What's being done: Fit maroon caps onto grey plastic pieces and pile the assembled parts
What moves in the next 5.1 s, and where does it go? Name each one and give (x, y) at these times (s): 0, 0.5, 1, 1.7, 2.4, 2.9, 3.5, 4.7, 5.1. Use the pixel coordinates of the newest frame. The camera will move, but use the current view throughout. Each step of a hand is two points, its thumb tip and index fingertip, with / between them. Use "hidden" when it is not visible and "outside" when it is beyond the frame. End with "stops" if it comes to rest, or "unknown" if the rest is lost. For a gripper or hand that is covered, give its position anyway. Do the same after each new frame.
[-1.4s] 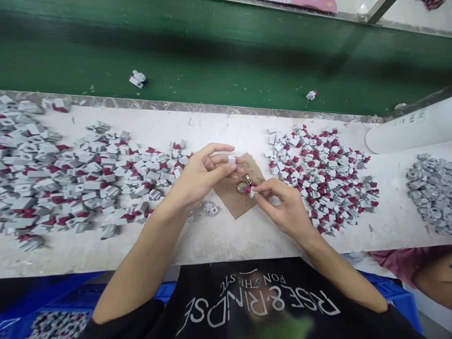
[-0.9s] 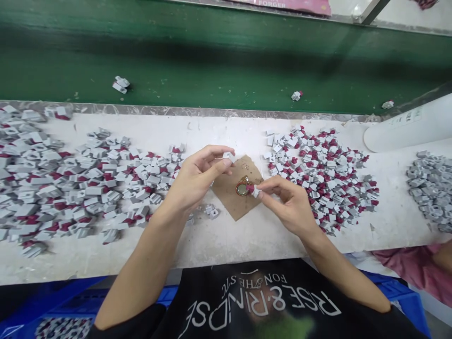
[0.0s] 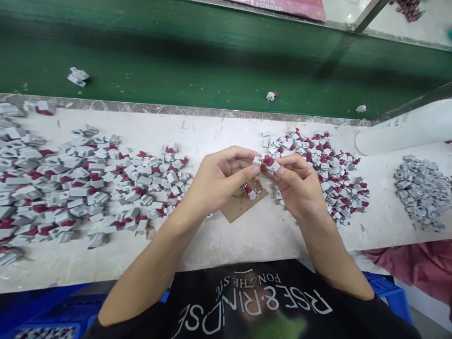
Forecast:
small grey plastic piece: (258, 161) (260, 165) (247, 100) (197, 71) (162, 77) stops
grey piece with maroon cap: (271, 164) (268, 168) (254, 103) (205, 72) (165, 71) stops
grey piece with maroon cap: (362, 108) (362, 108) hidden hidden (296, 84) (324, 121) (304, 161) (260, 196) (243, 199)
left hand: (267, 167)/(264, 162) (267, 173)/(263, 168) (247, 112)/(243, 108) (202, 88)/(195, 82) (194, 114)/(188, 103) (201, 171)/(204, 164) (242, 154)/(247, 152) (210, 153)/(215, 148) (214, 152)/(216, 150)
right hand: (274, 167)/(276, 165) (267, 171)/(269, 170) (332, 107)/(332, 100) (310, 102)/(313, 91) (289, 89)/(291, 84) (312, 129)/(317, 123) (294, 166)/(304, 159) (259, 196)/(261, 190) (251, 196)/(251, 197)

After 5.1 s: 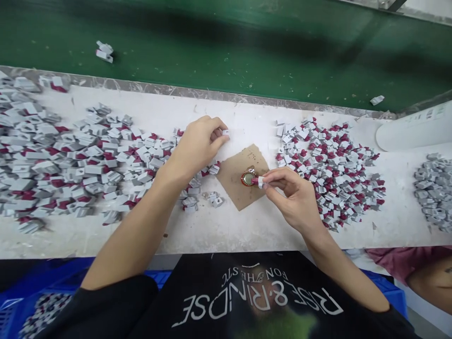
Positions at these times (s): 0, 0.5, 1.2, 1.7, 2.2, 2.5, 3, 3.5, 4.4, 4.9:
grey piece with maroon cap: (259, 182) (257, 180) (298, 154) (271, 155) (260, 158) (264, 162) (274, 156) (296, 130) (286, 138) (261, 117)
small grey plastic piece: (225, 133) (235, 132) (263, 132) (240, 139) (237, 150) (237, 151) (237, 151) (270, 126) (275, 134) (250, 115)
left hand: (225, 138)/(227, 135) (237, 141)/(238, 133) (263, 144)/(263, 138) (243, 145)/(243, 142) (239, 156)/(242, 158) (238, 157)/(241, 157) (240, 156)/(242, 156) (271, 142)/(272, 135) (279, 148)/(281, 143) (259, 134)/(257, 130)
right hand: (262, 184)/(263, 184) (262, 184)/(260, 187) (292, 162)/(294, 157) (275, 159)/(276, 156) (271, 164)/(266, 167) (276, 169)/(271, 171) (284, 163)/(280, 167) (290, 143)/(295, 136) (282, 149)/(284, 143) (261, 130)/(261, 125)

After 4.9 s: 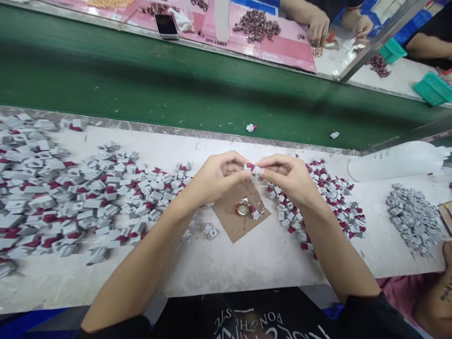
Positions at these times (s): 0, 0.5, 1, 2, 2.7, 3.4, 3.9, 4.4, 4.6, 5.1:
grey piece with maroon cap: (255, 169) (217, 111) (191, 108) (121, 101) stops
small grey plastic piece: (247, 168) (210, 113) (185, 111) (115, 103) stops
grey piece with maroon cap: (251, 127) (248, 124) (288, 186) (260, 214) (257, 214) (290, 178) (287, 179) (284, 184) (284, 186) (266, 147)
small grey plastic piece: hidden hidden hidden (246, 147) (248, 169) (274, 178) (284, 183) (282, 185) (282, 186) (265, 146)
left hand: (253, 173)/(252, 169) (215, 124)/(213, 121) (218, 129)/(216, 115) (239, 160)/(245, 156) (245, 169)/(243, 162) (258, 173)/(260, 168) (272, 181)/(273, 173) (273, 184)/(273, 178) (272, 186)/(275, 180) (255, 155)/(256, 154)
right hand: (255, 170)/(255, 165) (247, 128)/(240, 126) (284, 190)/(289, 183) (262, 215)/(258, 219) (260, 214)/(257, 218) (286, 176)/(288, 177) (285, 177)/(292, 179) (278, 180)/(278, 178) (277, 183)/(278, 180) (280, 155)/(276, 151)

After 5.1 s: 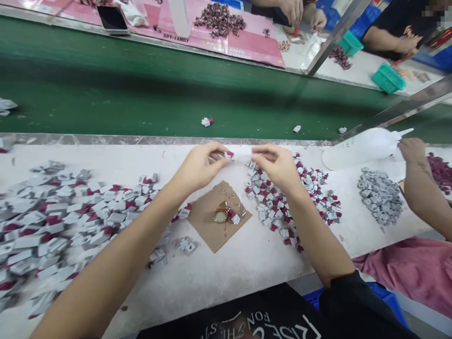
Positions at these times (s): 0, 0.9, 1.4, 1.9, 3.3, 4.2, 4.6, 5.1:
grey piece with maroon cap: (230, 154) (159, 113) (19, 142) stops
small grey plastic piece: (225, 154) (152, 113) (13, 146) stops
grey piece with maroon cap: (297, 128) (268, 107) (294, 139) (300, 177) (238, 228) (223, 230) (223, 230) (247, 191)
small grey plastic piece: hidden hidden hidden hidden (209, 174) (210, 174) (208, 175) (221, 178)
left hand: (228, 160)/(230, 159) (168, 128)/(154, 121) (183, 147)/(169, 128) (223, 172)/(222, 161) (210, 178)/(210, 171) (208, 177)/(215, 171) (208, 175)/(212, 170) (235, 186)/(221, 177)
right hand: (254, 157)/(250, 153) (263, 113)/(263, 111) (288, 144)/(285, 145) (287, 181)/(295, 180) (245, 218)/(245, 212) (235, 223)/(234, 221) (236, 224)/(234, 222) (253, 186)/(258, 183)

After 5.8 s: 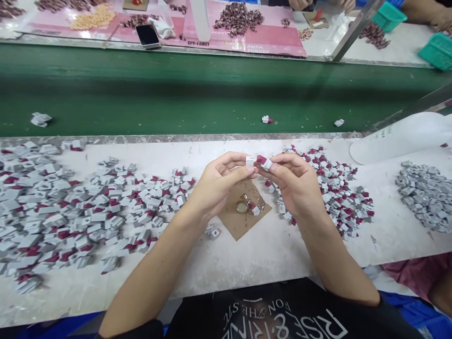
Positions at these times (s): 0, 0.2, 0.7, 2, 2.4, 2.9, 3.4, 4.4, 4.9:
grey piece with maroon cap: (264, 162) (263, 162) (259, 167) (216, 118) (172, 118) (76, 119) stops
small grey plastic piece: (250, 161) (250, 162) (251, 167) (209, 119) (167, 120) (73, 123) stops
grey piece with maroon cap: (339, 122) (339, 122) (339, 122) (293, 113) (302, 128) (307, 167) (293, 188) (253, 230) (249, 225)
small grey plastic piece: (260, 156) (260, 156) (260, 156) (260, 156) (260, 156) hidden hidden (222, 213) (226, 205)
left hand: (259, 168)/(251, 161) (259, 168)/(252, 162) (265, 173)/(254, 167) (214, 125)/(210, 123) (214, 136)/(212, 123) (257, 157)/(266, 159) (279, 192)/(278, 181) (230, 212)/(230, 205) (231, 208)/(231, 199)
right hand: (268, 164)/(270, 162) (267, 164)/(269, 162) (261, 169)/(259, 166) (288, 117)/(288, 114) (295, 130)/(297, 131) (307, 164)/(302, 170) (298, 178)/(288, 181) (258, 216)/(258, 214) (254, 213)/(255, 214)

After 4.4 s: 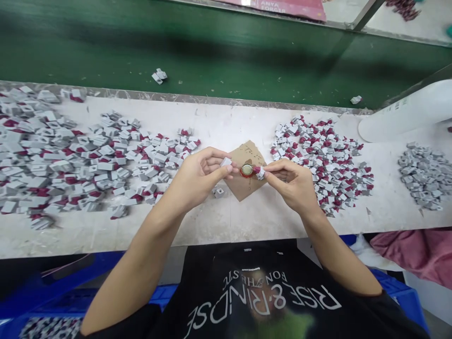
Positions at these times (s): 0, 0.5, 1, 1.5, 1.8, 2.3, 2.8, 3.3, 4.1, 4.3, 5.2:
grey piece with maroon cap: (259, 172) (254, 170) (253, 169) (272, 143) (271, 141) (269, 141) (273, 124) (245, 81) (235, 48) stops
small grey plastic piece: (227, 164) (231, 159) (236, 155) (255, 144) (259, 142) (260, 144) (263, 130) (238, 83) (230, 52) stops
grey piece with maroon cap: (356, 99) (356, 99) (356, 99) (356, 99) (356, 99) (356, 99) (356, 99) (290, 87) (293, 101) (294, 120) (261, 167)
left hand: (234, 167)/(235, 161) (235, 165)/(235, 157) (238, 161)/(240, 156) (261, 151)/(261, 145) (267, 150)/(266, 145) (268, 152)/(267, 149) (272, 142)/(269, 142) (242, 93)/(240, 86) (299, 108)/(291, 109) (290, 124)/(284, 124) (262, 140)/(259, 131)
right hand: (261, 172)/(261, 172) (257, 172)/(258, 173) (254, 172)/(255, 172) (275, 151)/(278, 147) (274, 149)/(277, 146) (271, 150)/(275, 149) (269, 143)/(271, 142) (283, 90)/(283, 93) (287, 110)/(299, 103) (297, 126)/(300, 125) (266, 174)/(263, 173)

